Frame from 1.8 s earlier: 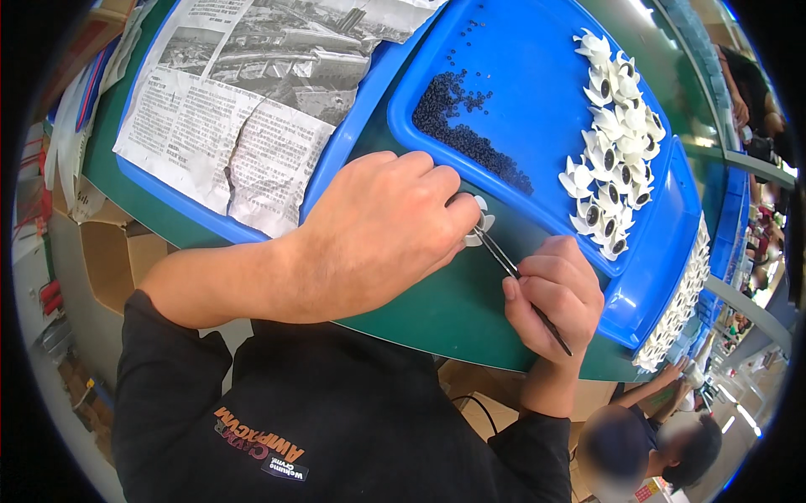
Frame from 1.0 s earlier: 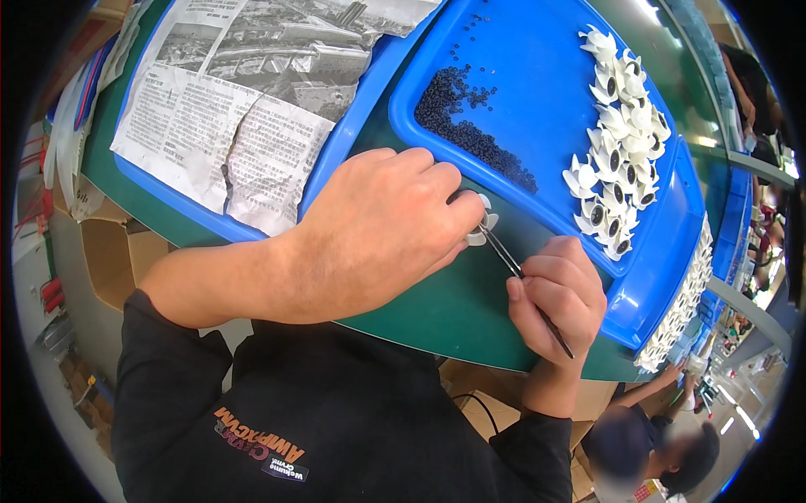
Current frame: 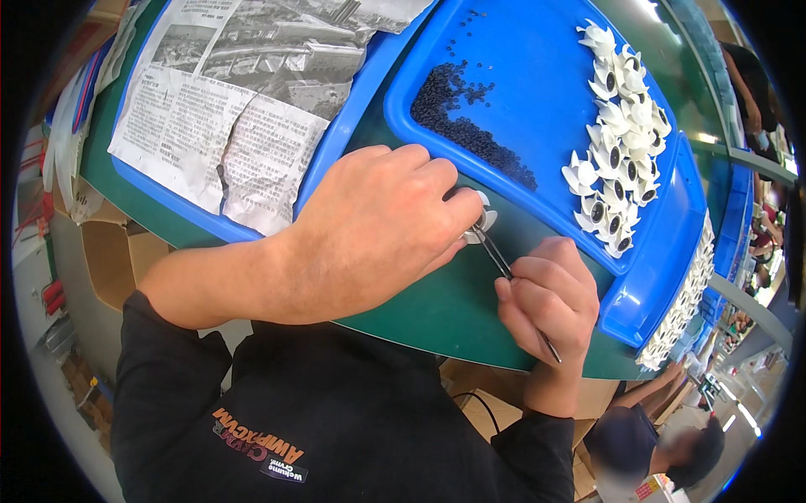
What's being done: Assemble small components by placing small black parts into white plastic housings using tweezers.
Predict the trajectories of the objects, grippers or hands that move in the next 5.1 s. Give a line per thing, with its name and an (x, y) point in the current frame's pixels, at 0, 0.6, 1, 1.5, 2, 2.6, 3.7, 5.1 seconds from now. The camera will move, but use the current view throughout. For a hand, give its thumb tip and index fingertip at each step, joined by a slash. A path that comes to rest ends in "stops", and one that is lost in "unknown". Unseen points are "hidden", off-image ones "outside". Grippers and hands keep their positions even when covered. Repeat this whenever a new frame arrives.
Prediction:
metal tweezers: (516, 289) (518, 289) (513, 287) (566, 316) (543, 300) (549, 297) (574, 247) (541, 289)
white plastic fan rotor: (479, 218) (477, 219) (479, 216) (458, 219) outside hidden outside hidden
left hand: (446, 241)/(451, 210) (444, 244)/(449, 215) (446, 240)/(452, 211) (431, 232)/(428, 192) outside outside (442, 248)/(462, 220) (447, 244)/(452, 211)
right hand: (492, 282)/(513, 293) (496, 281)/(514, 291) (490, 277)/(508, 288) (548, 311)/(570, 319) (527, 291)/(546, 302) (528, 285)/(551, 300) (555, 227)/(581, 249) (513, 287)/(545, 300)

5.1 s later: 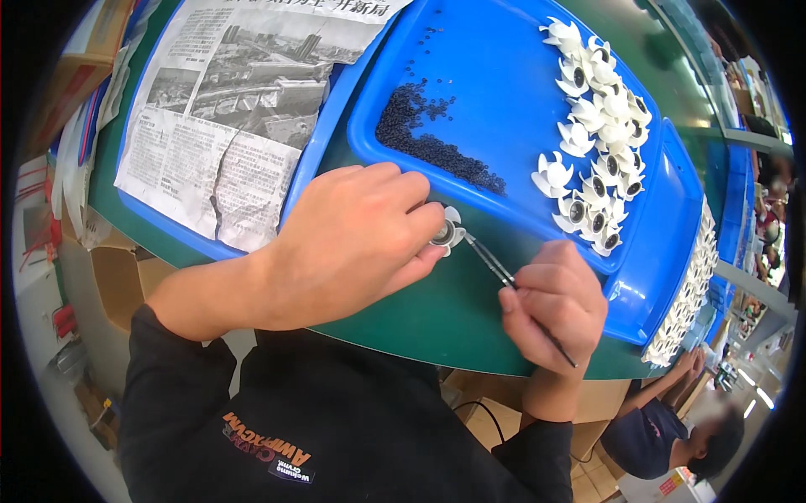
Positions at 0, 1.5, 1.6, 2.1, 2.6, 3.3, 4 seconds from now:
metal tweezers: (519, 294) (498, 295) stops
right hand: (492, 293)/(522, 305) (471, 294)/(496, 303) (472, 293)/(491, 301) (470, 293)/(486, 304) (467, 287)/(481, 295) (470, 289)/(485, 299) (472, 286)/(490, 296)

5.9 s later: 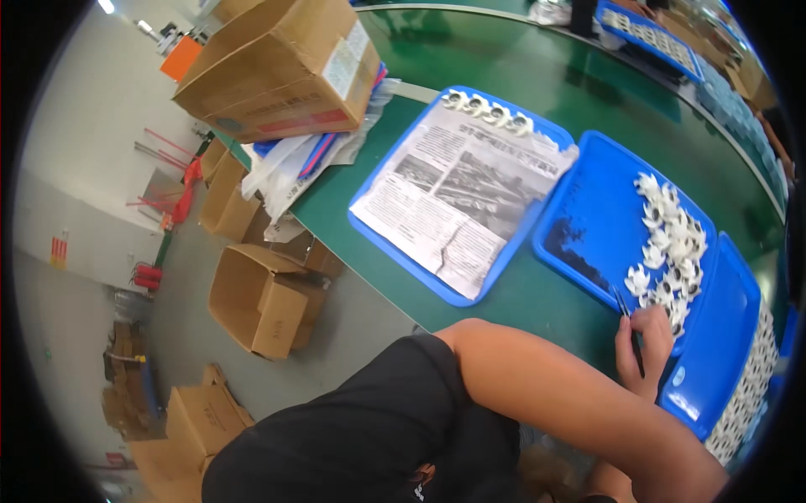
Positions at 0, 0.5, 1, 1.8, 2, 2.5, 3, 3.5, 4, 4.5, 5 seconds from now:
metal tweezers: (631, 329) (639, 330) (667, 322) (685, 327) (693, 328) (644, 323) (632, 322) (631, 325) (593, 346) stops
right hand: (628, 320)/(633, 328) (635, 315)/(640, 323) (665, 308)/(669, 317) (683, 311)/(685, 320) (690, 301)/(692, 308) (631, 315)/(640, 311) (622, 313)/(631, 316) (620, 316)/(628, 317) (579, 346)/(590, 341) stops

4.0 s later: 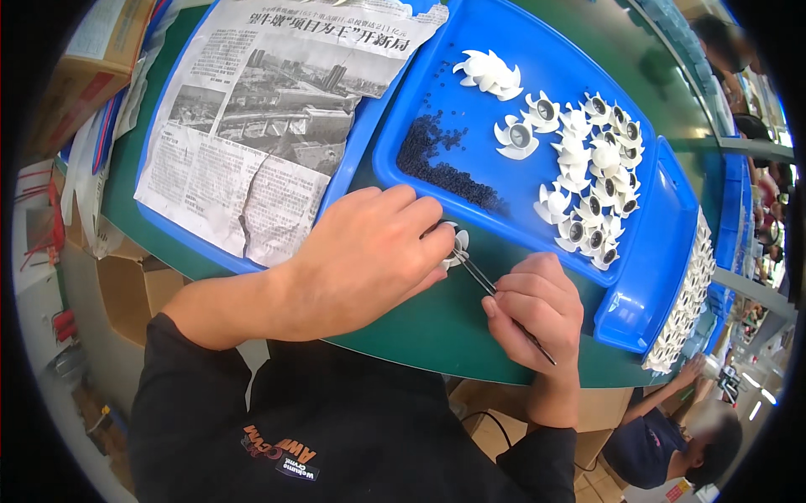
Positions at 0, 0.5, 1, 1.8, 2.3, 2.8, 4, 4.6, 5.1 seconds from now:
metal tweezers: (504, 304) (503, 305) (500, 306) (497, 306) (495, 306) (547, 324) (544, 284) (545, 261) (550, 262)
white plastic fan rotor: (448, 245) (450, 246) (451, 246) (453, 247) (450, 245) (447, 264) outside stops
white plastic fan rotor: (477, 69) (477, 69) (477, 69) (477, 69) (477, 69) (477, 69) (479, 73) (471, 232) (444, 266)
left hand: (430, 272)/(430, 251) (426, 275)/(440, 239) (427, 274)/(439, 238) (430, 274)/(441, 240) (428, 272)/(439, 238) (428, 292)/(427, 261) (458, 83)/(474, 59) (434, 216)/(442, 213) (423, 269)/(438, 245)
right hand: (482, 302)/(498, 302) (480, 299)/(495, 302) (482, 300)/(493, 303) (473, 300)/(489, 302) (472, 300)/(489, 303) (529, 319)/(547, 322) (529, 273)/(541, 280) (530, 248)/(541, 252) (531, 246)/(542, 250)

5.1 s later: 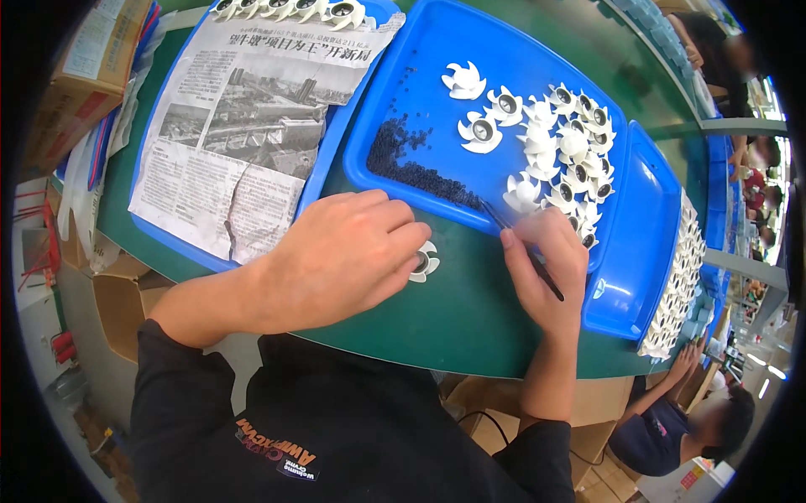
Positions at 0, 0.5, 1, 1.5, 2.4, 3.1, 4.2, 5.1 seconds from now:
metal tweezers: (524, 250) (514, 276) (478, 296) (477, 297) (474, 300) (472, 302) (532, 294) (526, 261)
white plastic fan rotor: (418, 260) (421, 249) (422, 249) (423, 248) (424, 249) (424, 249) (386, 21) (376, 18)
left hand: (399, 265)/(411, 240) (399, 270)/(413, 233) (398, 270)/(413, 236) (400, 271)/(415, 235) (399, 267)/(408, 243) (400, 265)/(407, 244) (387, 42)/(367, 11) (464, 147)/(477, 114)
right hand: (504, 237)/(514, 239) (494, 270)/(507, 271) (457, 294)/(469, 294) unknown

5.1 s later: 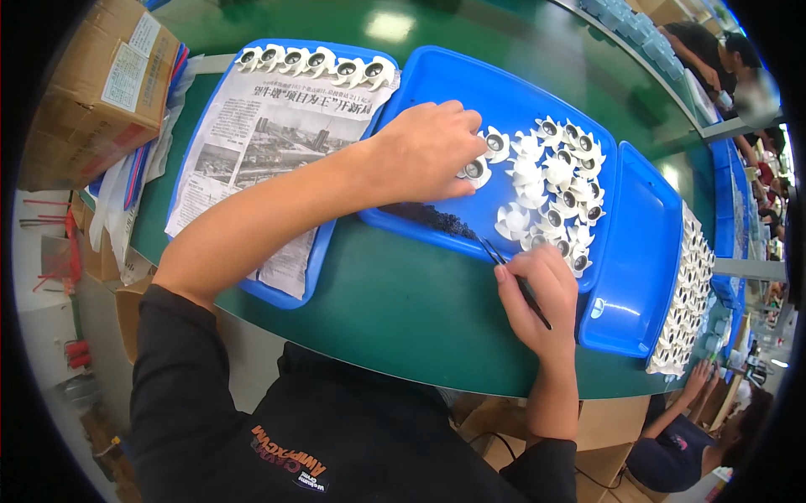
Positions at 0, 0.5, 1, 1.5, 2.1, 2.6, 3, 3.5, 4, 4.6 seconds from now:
metal tweezers: (518, 283) (512, 274) (518, 277) (481, 320) (477, 319) (476, 320) (475, 321) (468, 322) stops
white plastic fan rotor: (472, 170) (427, 238) (418, 284) (423, 277) stops
left hand: (462, 183)/(471, 153) (399, 252)/(421, 220) (400, 302)/(411, 274) (409, 294)/(416, 270) stops
right hand: (501, 271)/(509, 275) (499, 267)/(508, 270) (503, 268)/(511, 270) (461, 319)/(470, 316) (456, 319)/(463, 314) (455, 321)/(464, 316) (455, 322)/(464, 317) (449, 323)/(457, 318) stops

